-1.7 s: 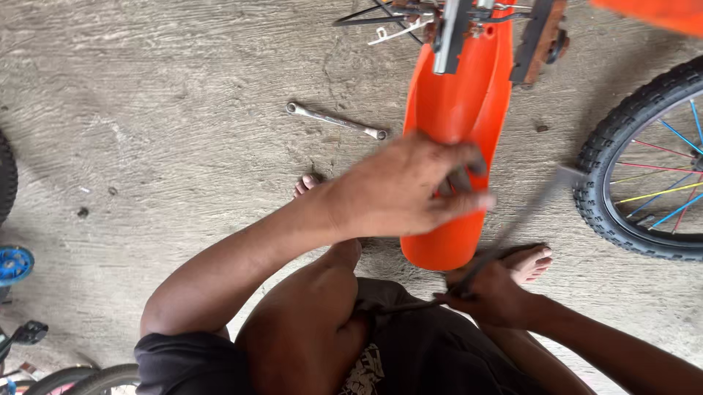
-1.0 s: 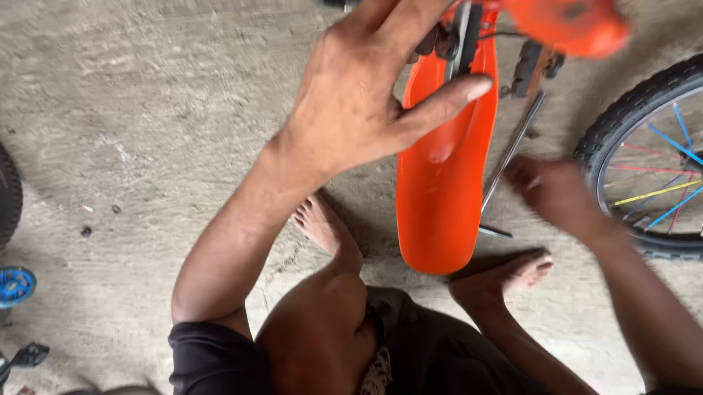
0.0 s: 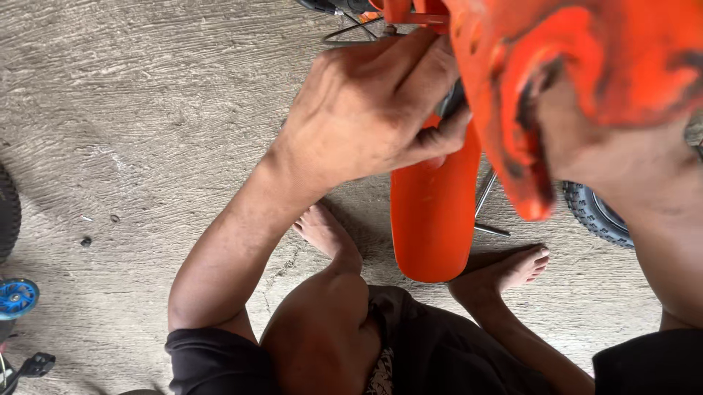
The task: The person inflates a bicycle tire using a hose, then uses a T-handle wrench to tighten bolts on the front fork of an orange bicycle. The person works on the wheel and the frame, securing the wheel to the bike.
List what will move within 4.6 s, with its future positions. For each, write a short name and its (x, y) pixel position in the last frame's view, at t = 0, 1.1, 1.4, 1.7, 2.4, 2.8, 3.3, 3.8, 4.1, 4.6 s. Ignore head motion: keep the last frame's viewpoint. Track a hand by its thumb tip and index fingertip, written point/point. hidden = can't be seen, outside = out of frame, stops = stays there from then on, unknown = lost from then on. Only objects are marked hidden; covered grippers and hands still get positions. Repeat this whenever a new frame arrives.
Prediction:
metal T-handle wrench: (485, 192) (485, 192) (485, 192) (485, 192) (485, 192) (500, 162) (591, 223) (506, 176) (509, 150) (491, 152)
orange bicycle fork with fender: (450, 77) (449, 66) (443, 63) (447, 65) (447, 58) (450, 35) (424, 30) (415, 16) (401, 14) (384, 24)
bicycle brake caliper: (453, 99) (506, 79) (481, 62) (459, 61) (476, 70) (431, 55) (391, 39) (362, 52) (346, 67) (327, 88)
left hand: (464, 104)/(454, 23) (458, 108)/(438, 45) (462, 103)/(445, 21) (441, 97)/(457, 13) (496, 124)/(527, 22) (471, 115)/(482, 17) (443, 95)/outside (426, 60)/(419, 36) (411, 76)/(383, 40) (374, 96)/(331, 53)
right hand: (516, 75)/(544, 46) (490, 124)/(542, 49) (485, 127)/(540, 51) (489, 138)/(546, 55) (476, 165)/(481, 142) (467, 224)/(455, 208) (563, 236)/(573, 216) (555, 209)/(545, 201) (557, 171)/(543, 161) (538, 160)/(527, 153)

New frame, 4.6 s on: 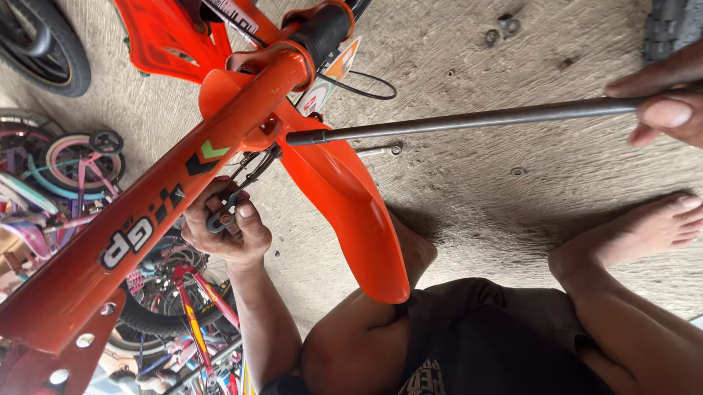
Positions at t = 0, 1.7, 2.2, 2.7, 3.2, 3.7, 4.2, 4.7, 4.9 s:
metal T-handle wrench: (505, 115) hidden hidden (472, 172) (399, 279) (365, 350) (342, 390) (360, 298) (351, 292)
orange bicycle fork with fender: (269, 115) (263, 134) (265, 132) (268, 130) (265, 127) (271, 124) (256, 135) (273, 108) (275, 105)
bicycle brake caliper: (233, 197) (263, 152) (265, 157) (263, 158) (261, 160) (268, 152) (274, 155) (271, 139) (269, 136)
left hand: (243, 201)/(221, 180) (318, 176)/(253, 151) (313, 176)/(260, 156) (307, 180)/(261, 164) (291, 179)/(255, 163) (296, 173)/(251, 163) (287, 176)/(258, 156) (242, 147)/(228, 123) (249, 138)/(256, 133)

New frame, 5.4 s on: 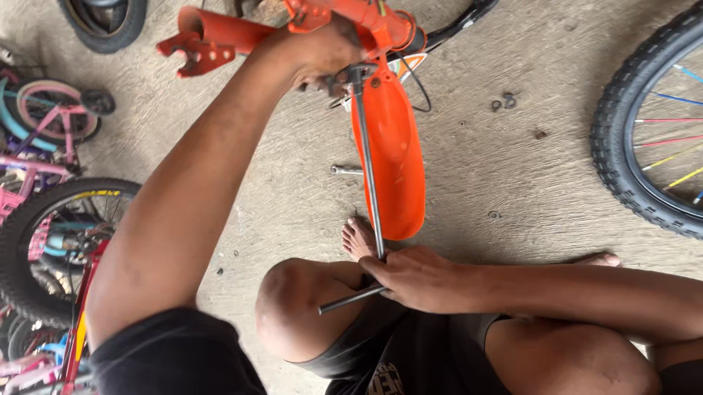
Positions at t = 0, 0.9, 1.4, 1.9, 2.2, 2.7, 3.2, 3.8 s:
metal T-handle wrench: (371, 189) (456, 196) (535, 195) (493, 167) (445, 164) stops
orange bicycle fork with fender: (368, 57) (370, 58) (367, 57) (354, 67) (349, 67) (346, 65) (353, 68) (353, 73)
bicycle brake caliper: (346, 79) (346, 89) (355, 78) (333, 93) (370, 87) (359, 94) (367, 86) (372, 66)
left hand: (351, 53)/(356, 50) (365, 65)/(358, 60) (352, 77)/(343, 50) (339, 111)/(315, 76) (383, 106)/(363, 67) (372, 113)/(357, 79) (358, 114)/(341, 66) (330, 93)/(329, 73)
right hand: (385, 294)/(372, 269) (487, 341)/(492, 329) (631, 330)/(633, 324) (558, 248)/(551, 234) (547, 243)/(543, 228) (366, 107)/(349, 69) (388, 110)/(385, 68) (387, 81)/(383, 44)

